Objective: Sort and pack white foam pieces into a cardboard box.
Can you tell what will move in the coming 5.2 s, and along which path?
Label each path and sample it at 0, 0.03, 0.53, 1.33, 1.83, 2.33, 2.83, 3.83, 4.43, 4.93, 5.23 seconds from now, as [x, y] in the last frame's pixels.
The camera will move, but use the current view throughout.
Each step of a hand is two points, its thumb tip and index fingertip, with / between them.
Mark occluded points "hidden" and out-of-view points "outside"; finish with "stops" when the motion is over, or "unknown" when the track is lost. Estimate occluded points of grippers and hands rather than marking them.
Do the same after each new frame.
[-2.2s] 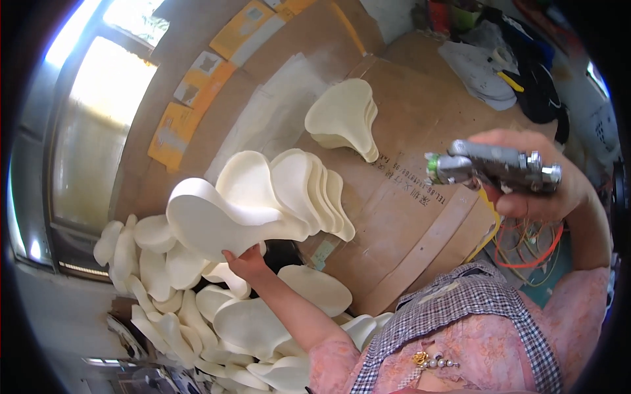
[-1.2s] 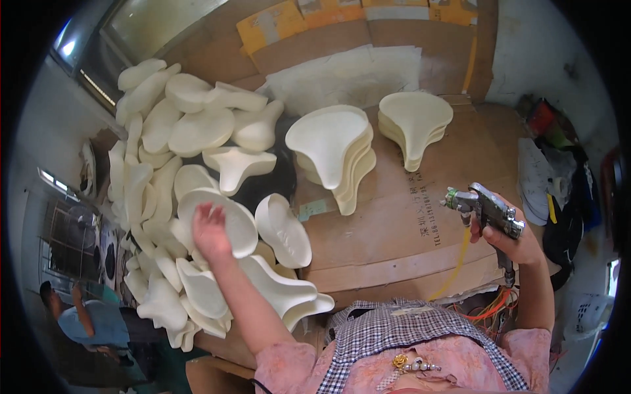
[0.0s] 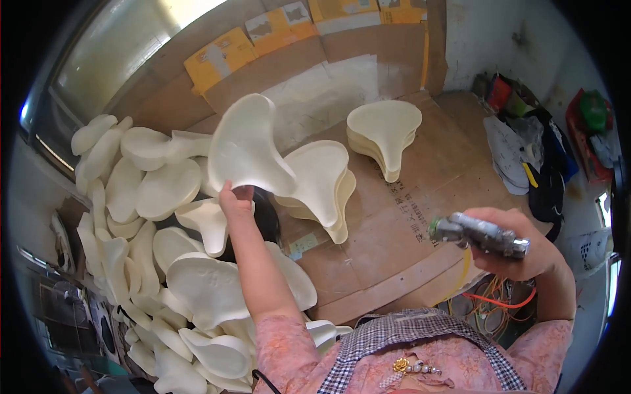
metal spray gun: [483, 234] [489, 227] [509, 207] [497, 210] [492, 213] [478, 219] [497, 246] [544, 206] [559, 205] [578, 186] [578, 183]
white foam saddle pad: [246, 150] [255, 152] [320, 153] hidden hidden hidden hidden hidden hidden hidden hidden
stack of white foam pads: [385, 130] [385, 130] [385, 130] [383, 118] [381, 114] [318, 142] outside hidden hidden hidden hidden
white foam saddle pad: hidden hidden hidden hidden hidden hidden [406, 186] [370, 170] [358, 147] hidden hidden
left hand: [227, 179]/[233, 173] [232, 180]/[239, 174] [285, 172]/[282, 166] [352, 129]/[359, 128] [369, 131]/[372, 130] [306, 176]/[313, 160] outside [345, 178]/[342, 179] [322, 170]/[320, 169] [364, 140]/[353, 137] [426, 139]/[421, 142]
right hand: [480, 261]/[465, 216] [484, 260]/[470, 213] [492, 235]/[488, 205] [484, 228]/[484, 210] [480, 231]/[479, 216] [471, 236]/[464, 217] [488, 254]/[476, 239] [538, 234]/[530, 196] [551, 232]/[542, 196] [570, 216]/[565, 186] [576, 208]/[569, 181]

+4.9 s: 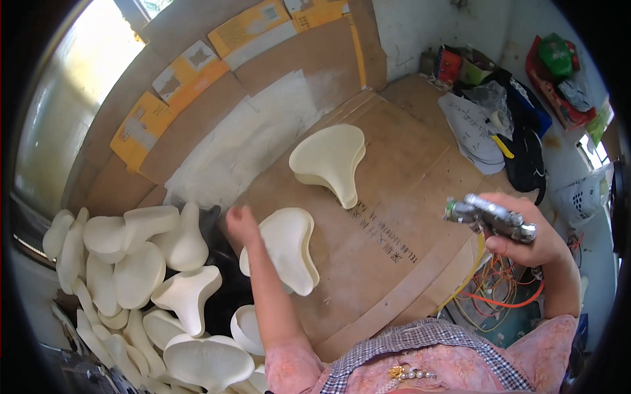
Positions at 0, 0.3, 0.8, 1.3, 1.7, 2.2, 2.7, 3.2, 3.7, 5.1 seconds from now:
metal spray gun: [493, 217] [496, 197] [484, 194] [463, 202] [431, 208] [453, 199] [430, 220] stops
white foam saddle pad: [329, 158] [329, 160] [257, 138] hidden hidden hidden hidden hidden hidden hidden
nested white foam pads: hidden hidden [349, 150] [324, 155] [320, 162] [319, 126] [257, 259] [265, 295] [247, 282] hidden
left hand: [245, 207]/[237, 206] [318, 168]/[316, 171] [242, 166]/[243, 165] [332, 172]/[315, 176] [335, 179]/[316, 185] [336, 159]/[333, 156] [271, 286]/[254, 283] [290, 280]/[269, 281] [277, 283]/[254, 282] unknown
right hand: [488, 251]/[474, 208] [500, 234]/[488, 187] [489, 229]/[472, 194] [468, 226]/[462, 196] [441, 228]/[433, 203] [454, 215]/[460, 195] [313, 260]/[312, 254] [311, 252]/[306, 246] [292, 245]/[296, 239] unknown

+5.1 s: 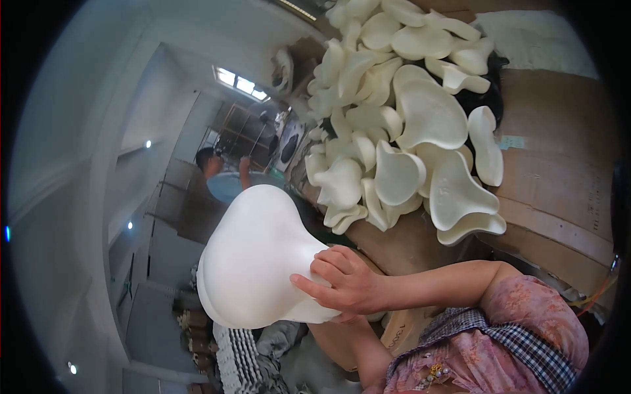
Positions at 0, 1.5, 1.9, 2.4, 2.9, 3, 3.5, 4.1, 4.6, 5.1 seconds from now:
nested white foam pads: [264, 261] [359, 313] hidden hidden hidden hidden hidden hidden hidden hidden
bunch of white foam pads: hidden [406, 185] [406, 185] [408, 181] [410, 172] [411, 176] [330, 251] hidden hidden hidden
white foam saddle pad: [485, 146] [485, 146] [485, 146] [485, 107] [467, 153] [470, 163] [368, 255] hidden hidden hidden
white foam saddle pad: hidden hidden hidden hidden hidden hidden hidden [387, 274] [341, 317] hidden
white foam saddle pad: hidden hidden hidden hidden hidden hidden [396, 163] [421, 162] [429, 160] [449, 174]
left hand: [292, 307]/[285, 292] [357, 336]/[354, 346] [395, 241]/[393, 246] [410, 210]/[416, 215] [407, 212]/[416, 208] [409, 212]/[417, 206] [331, 321]/[339, 309] [374, 271]/[355, 278] [349, 335]/[357, 338] [403, 234]/[416, 233]
right hand: [320, 292]/[299, 277] [412, 227]/[400, 204] [488, 136]/[499, 123] [518, 104]/[512, 98] [487, 175]/[485, 162] [480, 195]/[477, 179] [381, 260]/[369, 238] [429, 170]/[433, 145] [444, 158]/[443, 143] [463, 169]/[463, 161]

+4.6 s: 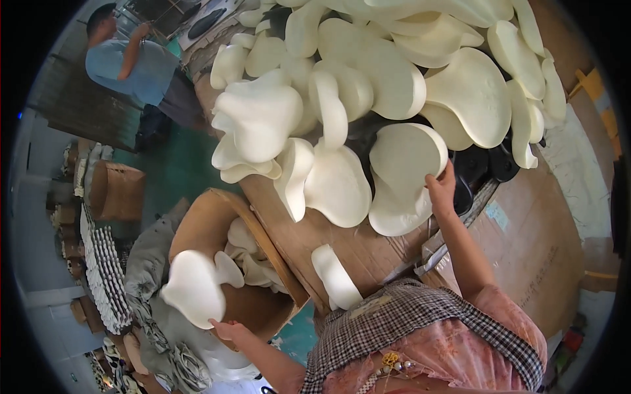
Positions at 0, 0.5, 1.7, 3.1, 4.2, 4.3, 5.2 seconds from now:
white foam saddle pad: [408, 161] [412, 187] [242, 288] hidden hidden hidden hidden
white foam saddle pad: [294, 177] [297, 174] [178, 319] hidden hidden hidden hidden
bunch of white foam pads: [256, 126] [256, 126] [256, 126] [243, 136] [233, 295] [233, 295] hidden
bunch of white foam pads: hidden hidden hidden hidden [408, 24] [408, 24] [428, 26]
left hand: [208, 319]/[215, 318] [300, 202]/[313, 202] [225, 305]/[227, 286] [238, 189]/[249, 194] [205, 299]/[197, 295] [199, 290]/[189, 288] [360, 32]/[354, 26]
right hand: [428, 178]/[438, 156] [431, 200]/[435, 186] [301, 267]/[293, 242] [255, 140]/[264, 98] [262, 249]/[242, 213] [280, 216]/[269, 183] [457, 128]/[470, 116]

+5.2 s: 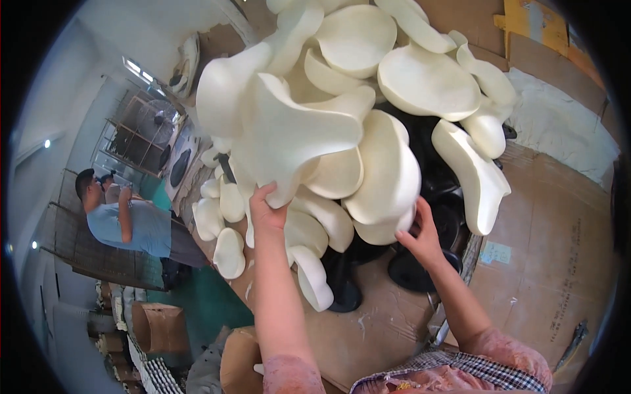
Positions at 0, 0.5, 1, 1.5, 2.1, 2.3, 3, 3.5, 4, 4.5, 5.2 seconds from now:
bunch of white foam pads: [315, 143] [329, 164] [229, 375] outside [252, 376] [252, 376] [252, 376] hidden hidden hidden hidden
white foam saddle pad: hidden hidden hidden hidden [239, 301] [240, 302] [286, 306] outside hidden hidden hidden
bunch of white foam pads: hidden hidden [314, 236] [314, 236] [335, 226] [335, 230] [316, 259] outside hidden hidden hidden
bunch of white foam pads: hidden hidden hidden [327, 126] [327, 126] [327, 126] [327, 126] [327, 126] [327, 126] [320, 128] [290, 166]
left hand: [270, 183]/[267, 171] [321, 212]/[306, 191] outside/[237, 391] outside [244, 297]/[231, 312] [258, 305]/[242, 303] [293, 317]/[289, 314] outside [228, 245]/[206, 235] [256, 170]/[245, 155] [260, 194]/[262, 190]
right hand: [394, 229]/[411, 193] [409, 239]/[430, 200] outside/[293, 364] [317, 278]/[314, 252] [373, 202]/[372, 183] [371, 201]/[372, 182] [344, 289]/[351, 260] [268, 391]/[255, 368] [349, 148]/[371, 145] [327, 148]/[363, 139] [322, 198]/[342, 168]

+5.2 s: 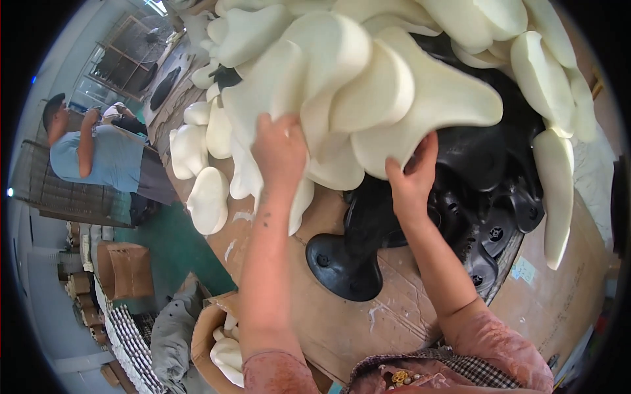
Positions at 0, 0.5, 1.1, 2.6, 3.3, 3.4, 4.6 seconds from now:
bunch of white foam pads: [355, 98] [247, 310] [281, 380] hidden hidden hidden hidden
bunch of white foam pads: hidden hidden [477, 8] [517, 54] [249, 377] [246, 383] hidden
left hand: [294, 127]/[296, 122] [237, 371]/[232, 369] [245, 343]/[229, 335] [453, 146]/[418, 97] outside outside outside
right hand: [393, 158]/[429, 127] [313, 357]/[311, 318] [427, 243]/[426, 232] [569, 102]/[578, 96] outside outside [535, 67]/[535, 65]

